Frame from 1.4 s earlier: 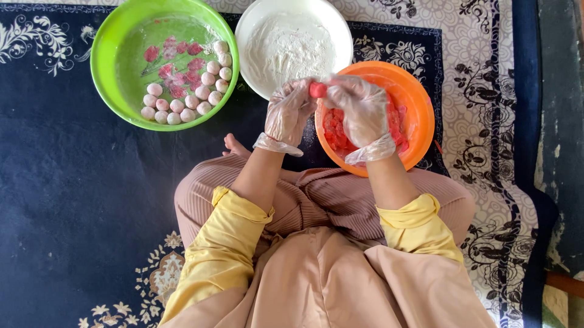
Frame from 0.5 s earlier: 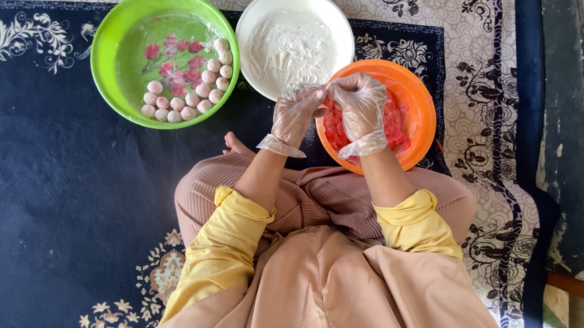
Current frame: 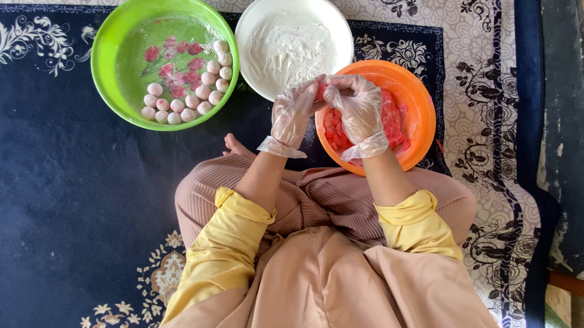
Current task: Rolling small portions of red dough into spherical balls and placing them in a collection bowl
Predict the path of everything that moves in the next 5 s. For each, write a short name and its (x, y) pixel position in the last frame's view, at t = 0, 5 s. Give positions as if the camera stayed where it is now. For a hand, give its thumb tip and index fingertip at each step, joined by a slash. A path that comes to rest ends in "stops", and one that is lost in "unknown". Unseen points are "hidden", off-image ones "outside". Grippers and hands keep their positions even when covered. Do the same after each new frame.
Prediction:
left hand: (318, 82)/(323, 75) (300, 83)/(326, 61)
right hand: (321, 88)/(325, 80) (338, 118)/(337, 73)

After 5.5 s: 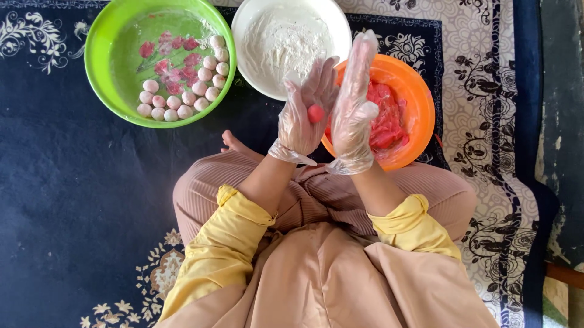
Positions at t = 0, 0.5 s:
left hand: (288, 83)/(321, 58) (309, 69)/(319, 44)
right hand: (360, 52)/(363, 33) (316, 76)/(350, 30)

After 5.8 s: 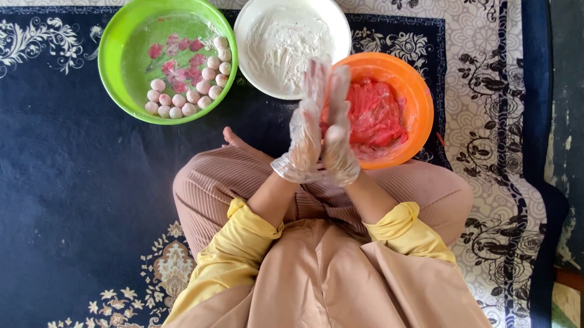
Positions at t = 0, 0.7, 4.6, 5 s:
left hand: (311, 104)/(320, 68) (309, 107)/(336, 79) (299, 96)/(282, 77) (305, 105)/(269, 84)
right hand: (356, 95)/(345, 70) (309, 105)/(341, 73) (307, 156)/(298, 87) (296, 179)/(284, 115)

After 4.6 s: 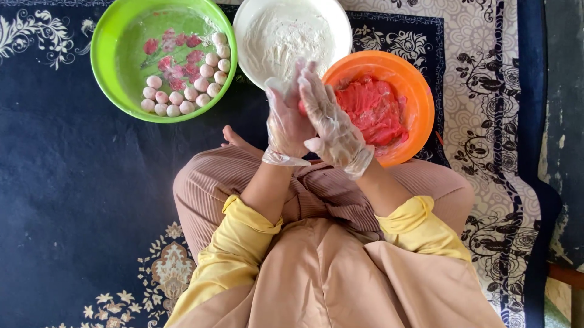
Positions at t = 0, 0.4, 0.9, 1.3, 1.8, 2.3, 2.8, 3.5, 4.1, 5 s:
small red dough ball: (303, 108) (301, 112) (299, 118) (323, 98) (333, 97) (325, 96) (304, 116) hidden hidden (329, 99)
left hand: (299, 92)/(281, 73) (305, 102)/(269, 81) (275, 97)/(291, 60) (301, 88)/(319, 66) (325, 90)/(332, 84) (317, 89)/(323, 78) (302, 86)/(321, 69) (283, 109)/(301, 59) (269, 88)/(305, 59) (324, 91)/(327, 93)
right hand: (309, 155)/(299, 84) (297, 178)/(285, 112) (303, 133)/(301, 109) (309, 109)/(319, 84) (320, 105)/(330, 84) (322, 112)/(328, 82) (304, 119)/(306, 101) (293, 168)/(287, 125) (293, 157)/(288, 121) (317, 104)/(327, 87)

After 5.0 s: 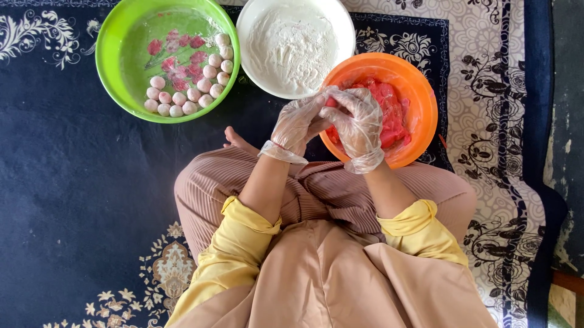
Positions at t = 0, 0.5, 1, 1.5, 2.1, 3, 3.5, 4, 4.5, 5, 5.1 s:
small red dough ball: (330, 102) (287, 81) (295, 88) (295, 88) (298, 78) (303, 56) (295, 57) (296, 56) (296, 58) (311, 51) (307, 52)
left hand: (326, 94)/(329, 95) (296, 83)/(293, 77) (292, 84)/(281, 79) (286, 79)/(284, 82) (293, 81)/(292, 84) (309, 54)/(309, 50) (294, 45)/(299, 46) (310, 52)/(304, 50) (289, 43)/(297, 41) (308, 44)/(309, 45) (303, 46)/(304, 48)
right hand: (319, 107)/(328, 90) (362, 84)/(367, 76) (366, 83)/(371, 73) (363, 82)/(368, 72) (360, 81)/(363, 73) (353, 81)/(356, 74) (352, 82)/(355, 75) (352, 84)/(353, 77) (349, 83)/(351, 77) (306, 46)/(315, 37) (303, 45)/(311, 40)

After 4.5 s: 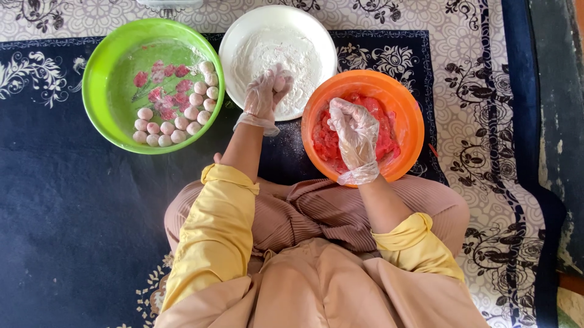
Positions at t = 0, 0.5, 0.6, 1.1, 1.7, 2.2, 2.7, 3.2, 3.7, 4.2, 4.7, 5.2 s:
small red dough ball: (280, 83) (293, 78) (289, 79) (286, 78) (284, 72) (281, 73) (282, 74) (282, 72) (283, 72) (286, 75) (260, 74) hidden
left hand: (271, 70)/(280, 66) (290, 71)/(291, 71) (286, 72)/(286, 74) (282, 73)/(280, 75) (276, 72)/(279, 78) (272, 71)/(272, 77) (271, 73)/(276, 74) (277, 71)/(271, 76) (274, 73)/(277, 76) (281, 71)/(277, 77) (272, 74)/(268, 68) (173, 95)/(167, 106)
right hand: (331, 108)/(333, 102) (287, 75)/(296, 64) (283, 73)/(291, 67) (289, 70)/(291, 66) (293, 68)/(292, 62) (274, 70)/(279, 62) (289, 69)/(287, 58) (281, 80)/(281, 62) (282, 79)/(281, 62) (281, 77)/(279, 71) (296, 97)/(303, 78) (390, 117)/(391, 104)

